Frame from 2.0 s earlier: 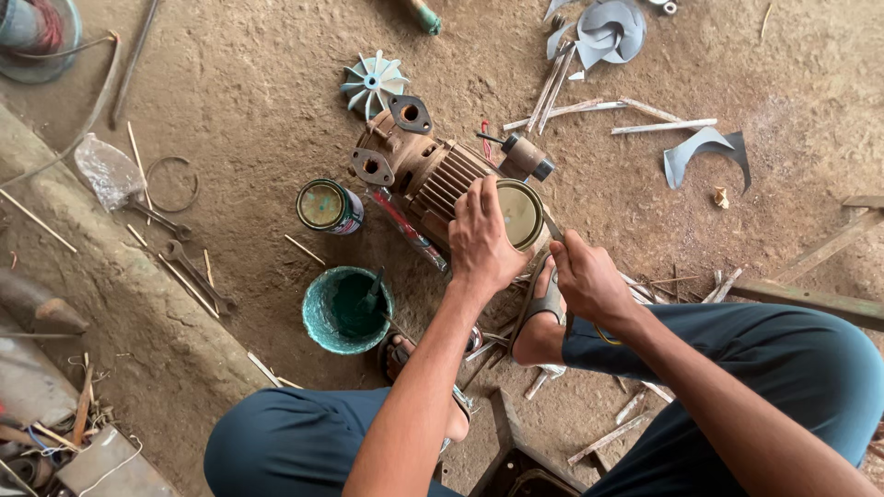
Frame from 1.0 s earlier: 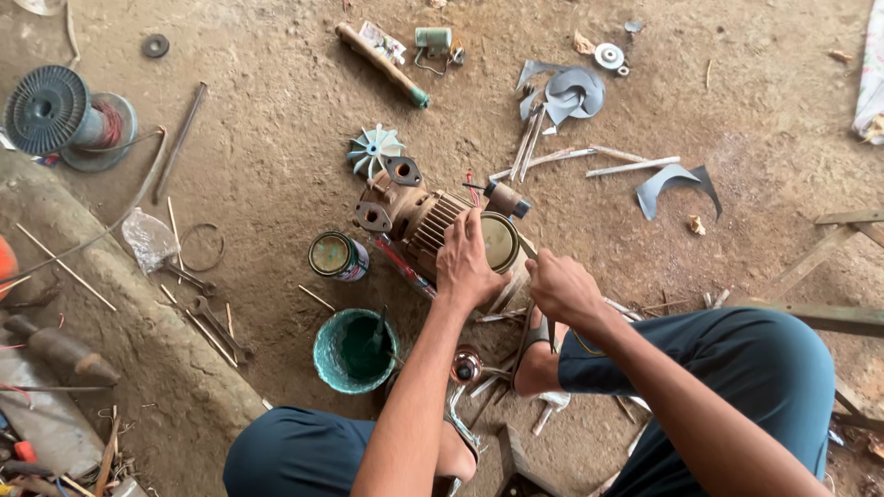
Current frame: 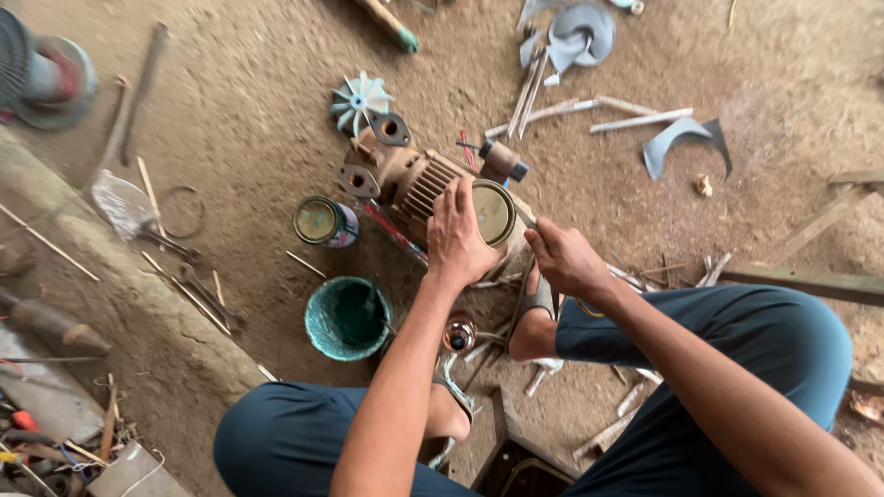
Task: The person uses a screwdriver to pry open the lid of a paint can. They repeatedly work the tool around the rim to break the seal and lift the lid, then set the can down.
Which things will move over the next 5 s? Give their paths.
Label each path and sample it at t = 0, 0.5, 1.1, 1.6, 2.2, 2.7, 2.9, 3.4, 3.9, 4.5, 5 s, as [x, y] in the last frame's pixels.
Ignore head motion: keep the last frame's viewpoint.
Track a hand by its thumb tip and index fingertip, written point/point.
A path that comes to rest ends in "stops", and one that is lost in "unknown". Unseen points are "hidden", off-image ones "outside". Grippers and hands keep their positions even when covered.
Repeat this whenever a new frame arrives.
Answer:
left hand: [508, 243]/[465, 173] [507, 248]/[468, 168] [516, 229]/[480, 170] [490, 244]/[496, 164] [509, 235]/[484, 156] [511, 242]/[485, 164] [513, 243]/[487, 170] [499, 241]/[498, 166] [506, 242]/[496, 168] [498, 234]/[498, 169] [511, 239]/[474, 162]
right hand: [529, 233]/[543, 242] [517, 221]/[533, 235] [527, 229]/[542, 234] [540, 224]/[554, 239] [517, 230]/[533, 241] [524, 236]/[539, 244] [526, 242]/[540, 248] [519, 227]/[533, 236] [520, 231]/[535, 240] [516, 224]/[530, 234] [521, 224]/[536, 234]

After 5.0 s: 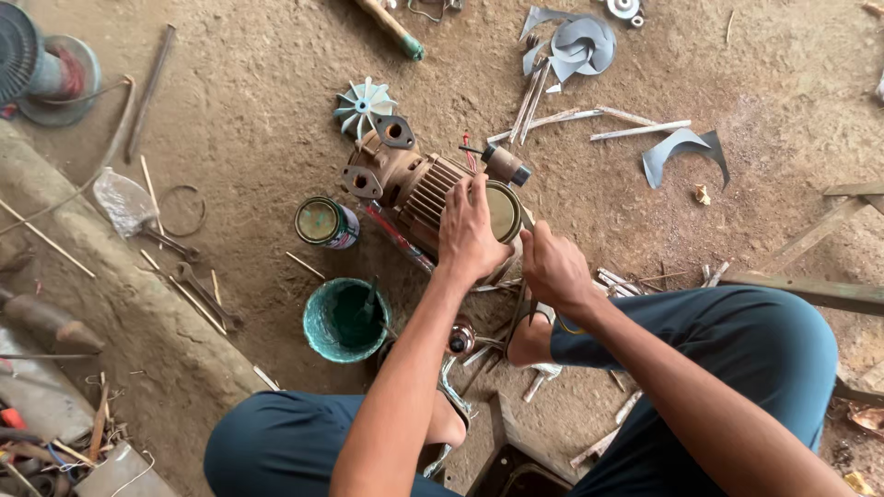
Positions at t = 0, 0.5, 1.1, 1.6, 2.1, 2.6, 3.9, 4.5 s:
large paint can with gold lid: [499, 215] [504, 218] [504, 214] [499, 214] [503, 214] [507, 215] [508, 230] [511, 230]
yellow-handled scissors: [529, 225] [532, 230] [535, 224] [531, 224] [534, 224] [537, 228] [541, 231] [544, 237]
left hand: [512, 248]/[477, 171] [512, 237]/[491, 171] [517, 244]/[481, 169] [504, 246]/[486, 167] [515, 250]/[477, 170] [499, 247]/[493, 173] [510, 257]/[500, 185] [510, 268]/[498, 187]
right hand: [523, 234]/[538, 244] [529, 236]/[540, 243] [530, 229]/[544, 239] [523, 230]/[537, 238] [528, 230]/[542, 242] [530, 235]/[543, 243] [537, 240]/[551, 252] [540, 242]/[553, 260]

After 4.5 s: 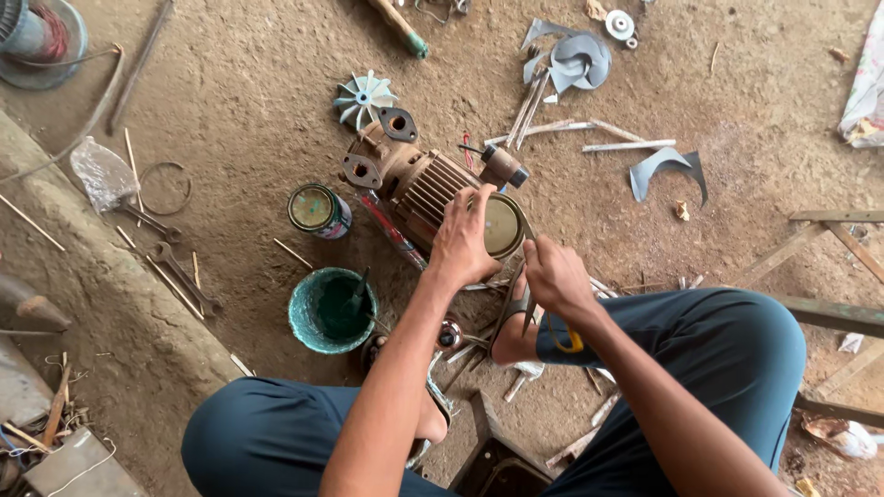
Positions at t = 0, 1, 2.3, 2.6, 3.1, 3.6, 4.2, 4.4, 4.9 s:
yellow-handled scissors: [530, 236] [537, 229] [534, 228] [531, 219] [539, 234] [534, 226] [527, 218] [529, 228] [533, 238]
left hand: [494, 265]/[489, 184] [512, 257]/[490, 182] [506, 259]/[490, 181] [496, 261]/[485, 182] [522, 269]/[491, 190] [510, 251]/[501, 176] [501, 256]/[476, 181] [508, 257]/[482, 184] [514, 263]/[484, 189]
right hand: [526, 241]/[536, 260] [532, 234]/[549, 253] [531, 234]/[549, 251] [529, 227]/[550, 243] [534, 241]/[553, 254] [532, 235]/[546, 240] [523, 224]/[542, 239] [529, 234]/[544, 252] [530, 243]/[545, 254]

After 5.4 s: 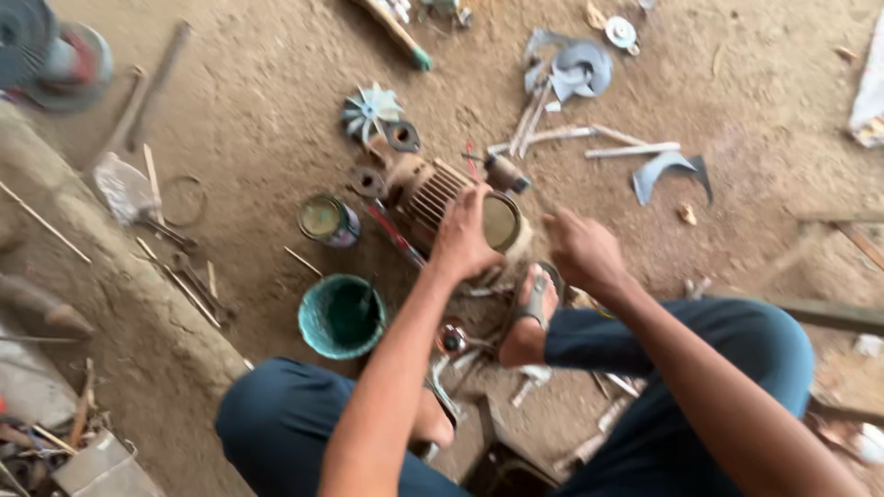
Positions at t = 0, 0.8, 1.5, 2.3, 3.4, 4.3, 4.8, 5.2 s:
yellow-handled scissors: [548, 215] [531, 228] [534, 236] [527, 225] [534, 238] [538, 228] [541, 225] [537, 234]
left hand: [507, 258]/[488, 181] [499, 269]/[494, 186] [516, 266]/[496, 194] [494, 258]/[497, 189] [504, 266]/[494, 197] [512, 264]/[478, 186] [522, 247]/[479, 184] [519, 248]/[471, 192]
right hand: [551, 223]/[553, 224] [528, 234]/[547, 252] [529, 242]/[549, 258] [523, 232]/[541, 242] [506, 257]/[540, 249] [533, 239]/[552, 249] [537, 235]/[557, 239] [519, 253]/[545, 241]

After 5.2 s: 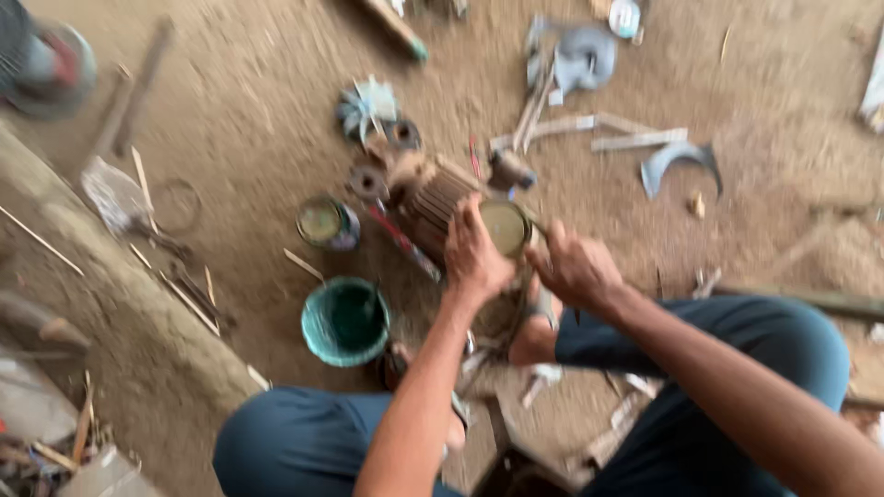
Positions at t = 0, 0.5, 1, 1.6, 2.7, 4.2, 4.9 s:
large paint can with gold lid: [504, 229] [505, 220] [474, 236] [469, 254] [508, 224] [520, 236] [520, 238]
yellow-handled scissors: [544, 231] [546, 229] [574, 215] [577, 212] [546, 221] [557, 240] [560, 241]
left hand: [526, 246]/[476, 189] [524, 245]/[482, 180] [479, 267]/[438, 176] [470, 303]/[432, 174] [520, 250]/[487, 177] [550, 258]/[490, 197] [557, 263]/[494, 195]
right hand: [526, 252]/[552, 238] [520, 242]/[553, 234] [551, 212]/[566, 219] [549, 202]/[565, 213] [546, 229]/[542, 201] [555, 250]/[566, 250] [559, 247]/[573, 254]

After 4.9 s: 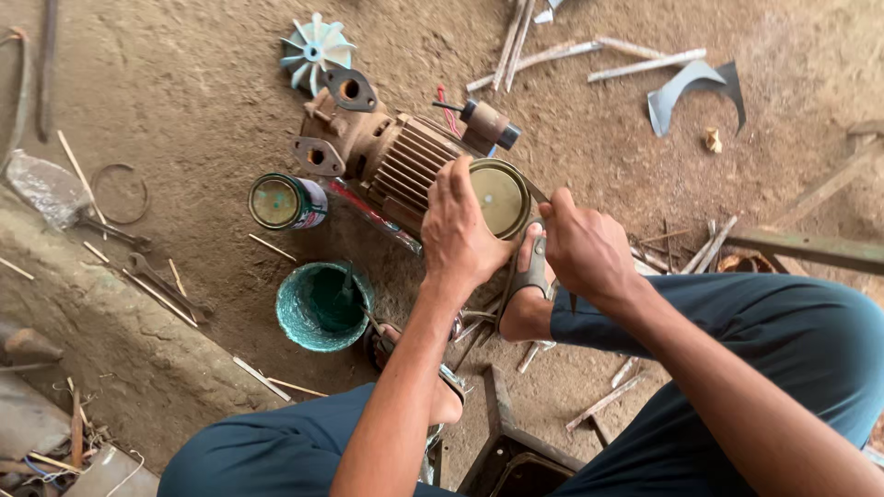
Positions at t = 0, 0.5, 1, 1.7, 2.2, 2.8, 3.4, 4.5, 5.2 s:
large paint can with gold lid: [496, 202] [494, 200] [491, 201] [488, 198] [490, 198] [493, 208] [492, 183] [493, 186] [493, 190]
yellow-handled scissors: [544, 202] [539, 199] [533, 208] [538, 209] [532, 202] [536, 209] [532, 183] [534, 187] [530, 190]
left hand: [541, 228]/[462, 152] [536, 218]/[463, 146] [522, 227]/[464, 149] [507, 227]/[456, 153] [522, 222]/[464, 145] [521, 234]/[466, 162] [496, 223]/[474, 131] [501, 227]/[475, 132] [511, 229]/[468, 145]
right hand: [543, 209]/[560, 215] [537, 213]/[553, 214] [530, 216]/[543, 213] [535, 225]/[549, 223] [532, 208]/[547, 208] [533, 225]/[545, 226] [535, 193]/[544, 193] [537, 200]/[554, 204] [531, 205]/[546, 204]

